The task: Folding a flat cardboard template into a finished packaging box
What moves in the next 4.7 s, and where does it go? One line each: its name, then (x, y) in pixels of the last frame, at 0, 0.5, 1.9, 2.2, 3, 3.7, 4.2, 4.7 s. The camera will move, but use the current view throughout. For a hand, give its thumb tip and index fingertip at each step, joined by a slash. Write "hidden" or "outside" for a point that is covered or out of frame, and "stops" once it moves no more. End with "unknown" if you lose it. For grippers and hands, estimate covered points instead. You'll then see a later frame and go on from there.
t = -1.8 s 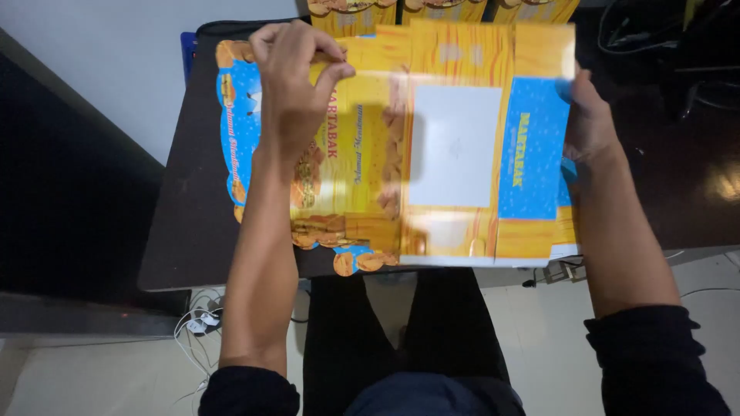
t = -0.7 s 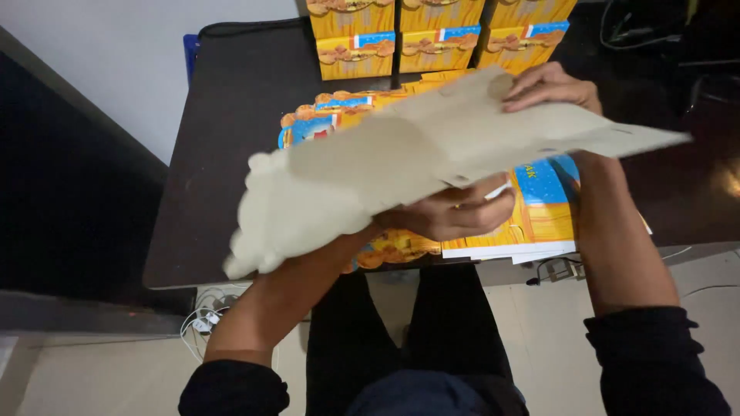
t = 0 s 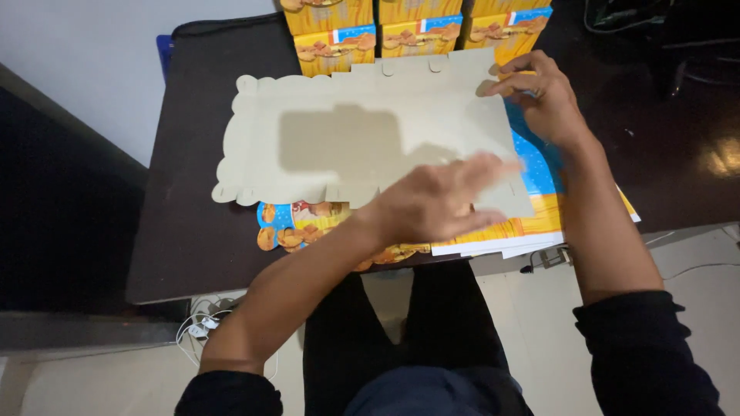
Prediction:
yellow and blue cardboard box template: (376, 139) (368, 137) (363, 140) (354, 141) (351, 147) (351, 148) (371, 143) (369, 136)
left hand: (500, 218)/(517, 168) (448, 220)/(488, 171) (505, 219)/(518, 193) (503, 224)/(485, 196) (501, 224)/(499, 180) (492, 225)/(481, 204) (497, 214)/(489, 180) (450, 170)/(473, 146)
right hand: (515, 90)/(490, 89) (499, 104)/(479, 102) (499, 100)/(483, 62) (498, 78)/(491, 55) unknown

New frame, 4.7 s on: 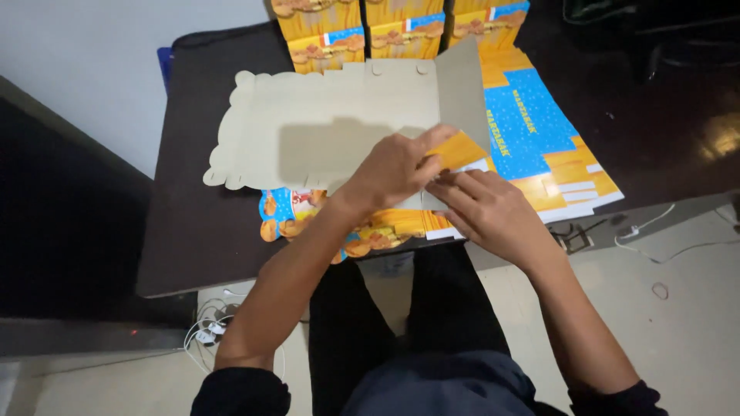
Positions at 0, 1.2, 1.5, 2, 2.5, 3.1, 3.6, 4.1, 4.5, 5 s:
yellow and blue cardboard box template: (356, 129) (349, 140) (347, 146) stops
left hand: (435, 158)/(456, 134) (436, 168)/(465, 155) (438, 168)/(471, 156) (436, 166)/(470, 153) (436, 166)/(470, 150) (438, 166)/(474, 153) stops
right hand: (442, 204)/(435, 190) (457, 181)/(456, 189) (460, 180)/(461, 185) (465, 179)/(463, 178) (470, 177)/(463, 174) (479, 177)/(471, 176) (474, 176)/(467, 174) (471, 176)/(468, 173) (479, 171)/(466, 170) (480, 172)/(466, 169)

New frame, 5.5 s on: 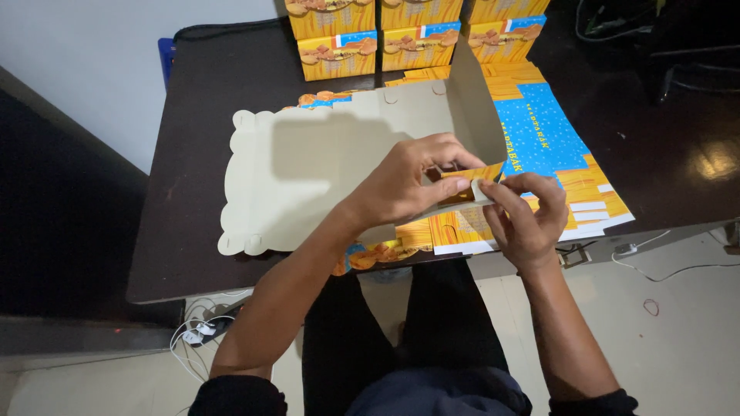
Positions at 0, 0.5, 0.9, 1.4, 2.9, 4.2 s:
yellow and blue cardboard box template: (361, 157) (366, 159) (366, 156) (349, 164) (382, 156) (422, 203)
left hand: (466, 182)/(484, 167) (468, 185)/(498, 164) (470, 196)/(497, 173) (462, 206)/(479, 196) (391, 228)/(405, 236) (372, 282)/(370, 272)
right hand: (499, 187)/(486, 183) (506, 182)/(491, 180) (508, 181)/(494, 176) (474, 194)/(500, 162) (569, 166)/(580, 155) (623, 264)/(566, 226)

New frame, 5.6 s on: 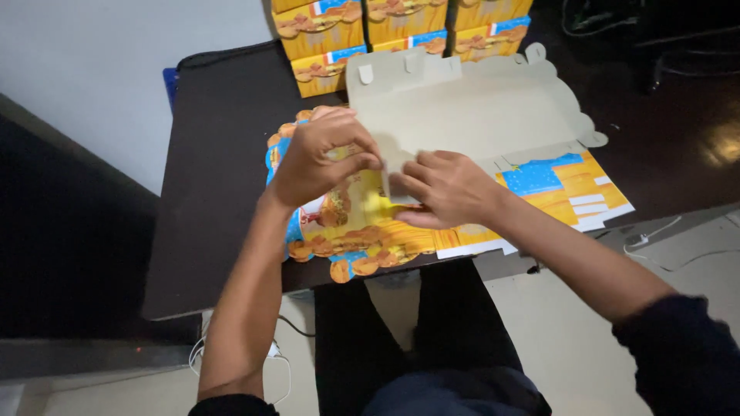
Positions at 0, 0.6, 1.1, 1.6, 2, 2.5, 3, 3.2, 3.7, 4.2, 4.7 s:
left hand: (385, 164)/(380, 158) (406, 168)/(402, 166) (397, 163)/(403, 170) (376, 119)/(380, 120) (376, 120)/(374, 116) (374, 123)/(374, 118) (399, 144)/(377, 131) (394, 138)/(365, 128) (383, 131)/(365, 129) (419, 162)/(440, 135) (410, 174)/(435, 143)
right hand: (392, 214)/(398, 183) (426, 181)/(426, 175) (427, 165)/(418, 159) (431, 169)/(432, 160) (440, 164)/(433, 165) (438, 171)/(431, 167) (436, 170)/(429, 163) (436, 171)/(429, 161) (438, 167)/(430, 164) (419, 184)/(421, 182) (426, 183)/(427, 177)

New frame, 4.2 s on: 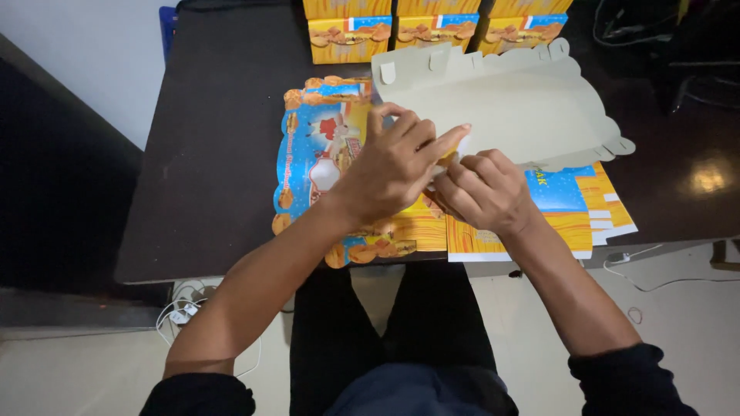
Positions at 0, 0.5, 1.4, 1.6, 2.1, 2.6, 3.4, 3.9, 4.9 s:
yellow and blue cardboard box template: (495, 116) (502, 116) (502, 116) (503, 115) (510, 112) (509, 112) (505, 105) (497, 105) (496, 110)
left hand: (438, 156)/(467, 130) (426, 166)/(460, 137) (448, 194)/(470, 152) (451, 192)/(470, 149) (452, 184)/(466, 146) (450, 181)/(466, 145) (449, 170)/(451, 141) (436, 155)/(438, 138) (404, 124)/(408, 135)
right hand: (434, 178)/(438, 177) (442, 179)/(446, 173) (441, 186)/(447, 170) (440, 189)/(448, 170) (441, 190)/(448, 171) (441, 183)/(446, 168) (451, 165)/(449, 151) (447, 163)/(450, 153) (437, 158)/(449, 134)

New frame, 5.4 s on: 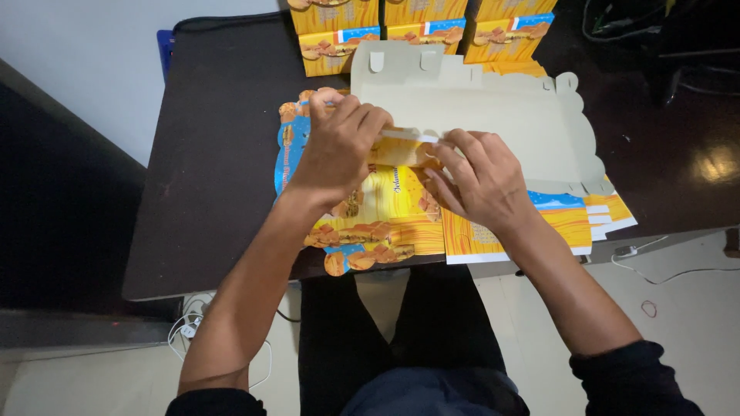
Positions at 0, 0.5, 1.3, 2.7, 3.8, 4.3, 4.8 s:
yellow and blue cardboard box template: (468, 118) (452, 116) (465, 102) (444, 105) (424, 105) (417, 108) (413, 106)
left hand: (368, 126)/(386, 128) (373, 133)/(370, 126) (417, 168)/(432, 164) (417, 170)/(428, 153) (414, 173)/(435, 155) (422, 169)/(434, 156) (425, 168)/(429, 165)
right hand: (424, 173)/(432, 147) (417, 203)/(433, 157) (454, 157)/(446, 147) (422, 195)/(415, 194) (416, 196)/(414, 182) (419, 194)/(422, 186) (425, 187)/(431, 177)

